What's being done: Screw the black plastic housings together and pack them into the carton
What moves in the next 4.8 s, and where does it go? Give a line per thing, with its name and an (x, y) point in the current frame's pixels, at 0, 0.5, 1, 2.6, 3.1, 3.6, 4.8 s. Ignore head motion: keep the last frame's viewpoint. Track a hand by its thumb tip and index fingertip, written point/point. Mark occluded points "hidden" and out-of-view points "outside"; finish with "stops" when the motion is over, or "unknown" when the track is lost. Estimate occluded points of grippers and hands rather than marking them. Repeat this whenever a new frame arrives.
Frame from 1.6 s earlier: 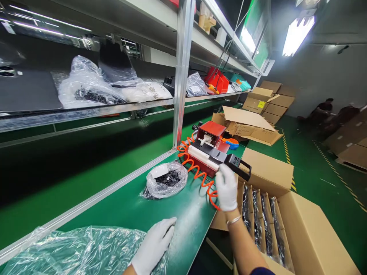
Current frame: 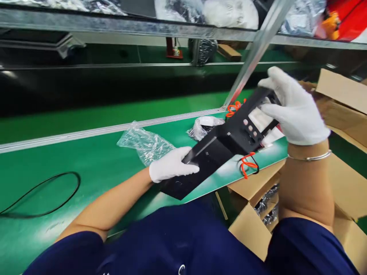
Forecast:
long black plastic housing: (221, 144) (120, 112) (159, 114) (145, 118) (151, 130) (162, 121) (215, 142)
left hand: (200, 169)/(195, 163) (137, 138)/(133, 137) (163, 135)/(158, 122) unknown
right hand: (266, 110)/(273, 76) (151, 155)/(157, 138) (177, 138)/(182, 128) (167, 171)/(163, 153) (175, 165)/(172, 157) (194, 144)/(194, 132) unknown

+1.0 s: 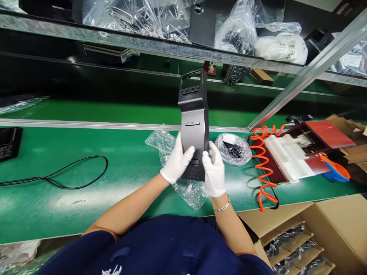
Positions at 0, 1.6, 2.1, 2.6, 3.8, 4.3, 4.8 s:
long black plastic housing: (194, 126) (183, 127) (182, 137) (193, 132) (241, 165) (208, 174) (223, 175)
clear plastic bag: (175, 168) (175, 168) (175, 168) (175, 168) (175, 168) (175, 168) (170, 158)
right hand: (205, 152)/(209, 142) (190, 183)/(189, 162) (195, 176)/(192, 167) (220, 161)/(219, 149) unknown

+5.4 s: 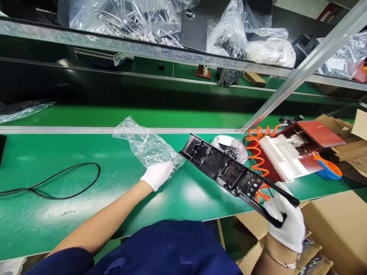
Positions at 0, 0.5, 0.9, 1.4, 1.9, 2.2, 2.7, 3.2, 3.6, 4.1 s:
long black plastic housing: (235, 177) (222, 185) (219, 185) (213, 178) (197, 165) (187, 162) (186, 159) (181, 158) (187, 165) (184, 171)
clear plastic bag: (148, 145) (145, 143) (146, 143) (155, 148) (177, 151) (174, 154) (179, 155) (181, 158) (191, 171) (188, 178)
left hand: (172, 168)/(170, 172) (172, 151)/(171, 155) (175, 155)/(173, 160) (187, 166)/(182, 172) (207, 183)/(203, 186) (208, 190)/(205, 192) (210, 190)/(206, 193) (212, 194)/(213, 195) (199, 213)/(197, 217) (176, 155)/(177, 152)
right hand: (277, 196)/(277, 184) (263, 197)/(262, 184) (256, 192)/(254, 182) (248, 188)/(248, 177) (231, 182)/(234, 172) (222, 177)/(226, 169) (217, 175)/(221, 166) unknown

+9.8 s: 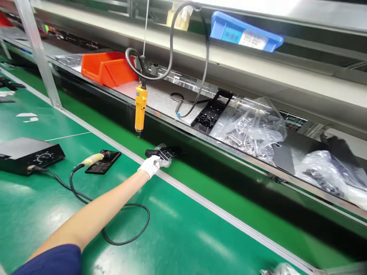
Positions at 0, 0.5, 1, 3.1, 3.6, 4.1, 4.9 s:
long black plastic housing: (162, 154) (211, 248) outside (209, 242) hidden hidden hidden
clear plastic bag: (164, 158) (207, 257) outside outside hidden hidden hidden
left hand: (157, 150)/(159, 151) outside/(169, 265) (215, 261)/(207, 240) outside unknown

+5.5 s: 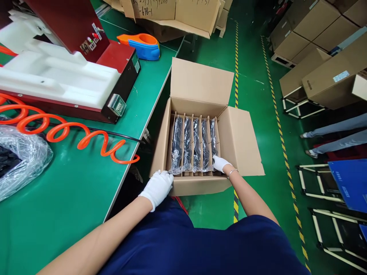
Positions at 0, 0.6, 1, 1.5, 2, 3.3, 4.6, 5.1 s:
long black plastic housing: (177, 144) (177, 147) (177, 146) (179, 144) (173, 150) (167, 149) (151, 166) (149, 168)
clear plastic bag: (177, 147) (176, 150) (177, 150) (178, 147) (171, 159) (164, 156) (147, 170) (145, 171)
bagged black plastic housing: (187, 144) (187, 144) (187, 144) (187, 144) hidden (198, 141) (201, 162) (198, 161)
left hand: (170, 184)/(170, 180) (171, 188)/(171, 179) (172, 187)/(172, 180) (174, 184)/(177, 175) (177, 156)/(179, 147) (168, 157)/(172, 140) (157, 172)/(156, 153) (145, 169)/(151, 151)
right hand: (211, 163)/(213, 160) (171, 147)/(175, 142) (177, 146)/(181, 134) (189, 142)/(192, 132) (188, 145)/(189, 138) (201, 142)/(204, 133) (206, 162)/(210, 150) (206, 162)/(209, 151)

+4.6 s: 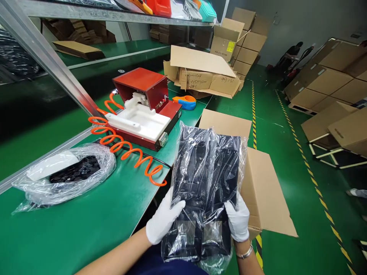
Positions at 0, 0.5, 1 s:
left hand: (184, 198)/(182, 181) (176, 193)/(180, 179) (175, 197)/(180, 180)

